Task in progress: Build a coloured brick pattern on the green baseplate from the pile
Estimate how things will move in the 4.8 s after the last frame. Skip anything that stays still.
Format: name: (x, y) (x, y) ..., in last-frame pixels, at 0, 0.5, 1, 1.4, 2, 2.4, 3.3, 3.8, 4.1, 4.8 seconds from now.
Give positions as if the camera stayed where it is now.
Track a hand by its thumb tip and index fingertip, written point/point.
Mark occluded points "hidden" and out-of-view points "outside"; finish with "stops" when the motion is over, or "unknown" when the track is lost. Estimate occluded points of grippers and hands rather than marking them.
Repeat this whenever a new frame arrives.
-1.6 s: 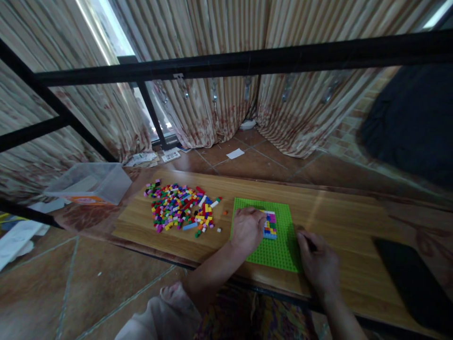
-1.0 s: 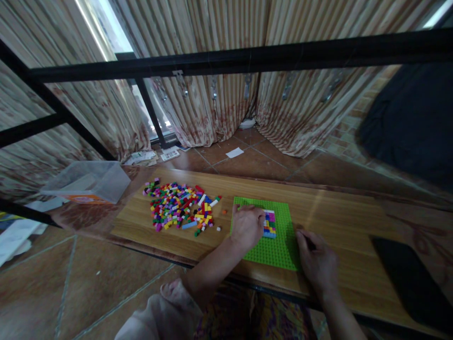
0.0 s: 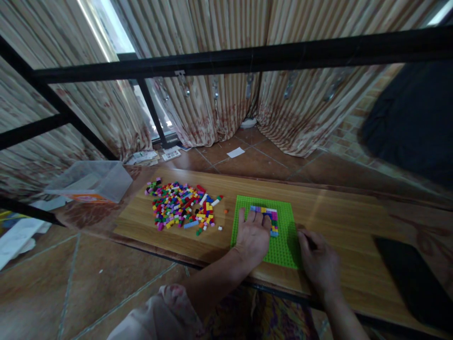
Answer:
dark brick: hidden hidden hidden hidden hidden hidden hidden hidden (225, 214) (257, 216)
left hand: (267, 226)/(268, 220) (266, 227)/(267, 217) (266, 228)/(267, 217) (252, 237)/(256, 221) (197, 229)/(202, 222) (191, 218)/(195, 211) (196, 212)/(199, 215) (198, 208)/(201, 212) (228, 215)/(233, 216) (261, 220)/(263, 215)

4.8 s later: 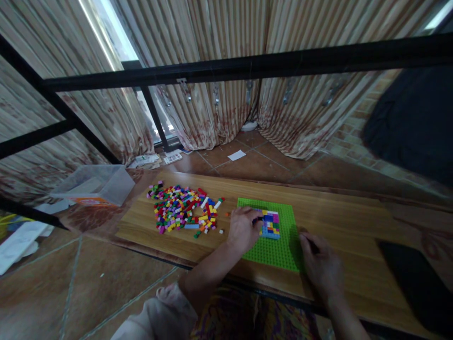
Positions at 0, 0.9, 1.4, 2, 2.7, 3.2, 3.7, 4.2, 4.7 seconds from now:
dark brick: (258, 219) (263, 217) (263, 217) hidden hidden (269, 219) stops
left hand: (262, 223)/(264, 218) (262, 221)/(264, 216) (261, 220)/(265, 216) (263, 219)/(266, 222) (266, 224)/(267, 224) (208, 232)/(213, 228) (169, 232)/(172, 228) (193, 229)/(197, 227) (256, 217)/(259, 217)

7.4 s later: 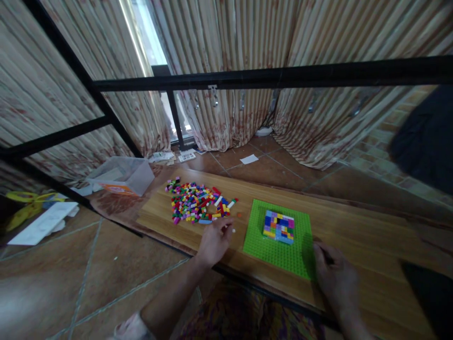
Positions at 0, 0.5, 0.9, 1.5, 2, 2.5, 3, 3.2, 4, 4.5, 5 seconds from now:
left hand: (230, 226)/(236, 224) (180, 226)/(185, 223) (186, 224)/(190, 219) (202, 221)/(203, 220) (269, 222)/(271, 219) (273, 222)/(274, 217) (270, 218)/(274, 211) (270, 217)/(273, 210) (268, 216)/(268, 207) (220, 222)/(221, 219) (196, 221)/(200, 219)

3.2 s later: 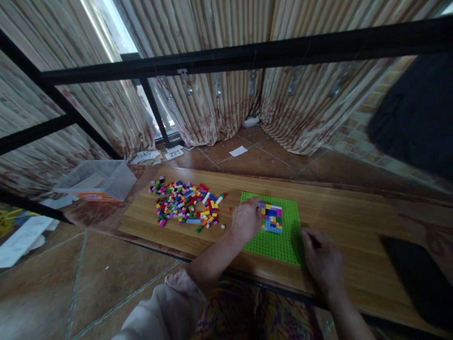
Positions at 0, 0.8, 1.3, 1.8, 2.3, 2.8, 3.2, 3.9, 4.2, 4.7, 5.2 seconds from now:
long light blue brick: (193, 221) (193, 221) (193, 221) (193, 221) (193, 221) (193, 221) (193, 221) (193, 221) (196, 222) (194, 220) (240, 219)
left hand: (259, 209)/(262, 201) (257, 208)/(257, 199) (209, 220)/(210, 216) (184, 222)/(188, 219) (185, 223)/(190, 219) (187, 225)/(191, 223) (188, 225)/(191, 222) (187, 224)/(190, 221) (189, 224)/(192, 222) (190, 224)/(193, 223) (232, 223)/(236, 222)

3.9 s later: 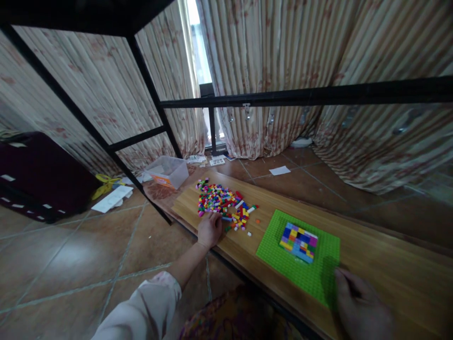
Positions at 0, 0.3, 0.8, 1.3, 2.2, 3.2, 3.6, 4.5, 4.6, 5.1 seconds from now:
long light blue brick: (226, 219) (228, 220) (227, 217) (268, 229) (308, 241) (305, 241) (304, 241) (306, 244) stops
left hand: (219, 220)/(222, 218) (221, 221)/(223, 220) (222, 221)/(224, 220) (260, 230)/(263, 231) (300, 238)/(302, 243) (294, 232)/(289, 222) (292, 233)/(289, 224) (279, 231)/(283, 229) stops
right hand: (337, 275)/(336, 273) (339, 275)/(337, 273) (338, 274)/(339, 274) (338, 269)/(336, 270) (319, 244)/(316, 243) (314, 240)/(314, 242) (314, 241)/(314, 242) (304, 211)/(301, 212) (305, 211)/(302, 213) (314, 215)/(313, 218)

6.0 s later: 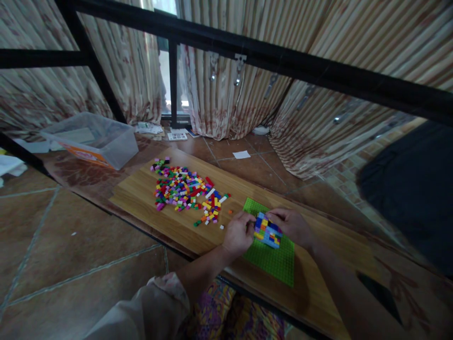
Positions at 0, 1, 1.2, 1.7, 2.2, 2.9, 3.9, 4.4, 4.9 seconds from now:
magenta brick: (160, 207) (160, 207) (160, 207) (160, 207) (160, 207) (160, 207) (155, 208) (169, 211) (189, 209)
left hand: (251, 225)/(257, 224) (250, 225)/(257, 225) (250, 225)/(257, 225) (250, 225)/(257, 225) (250, 225)/(257, 225) (252, 227)/(258, 226) (159, 209)/(159, 203) (169, 212)/(171, 205) (187, 213)/(193, 211)

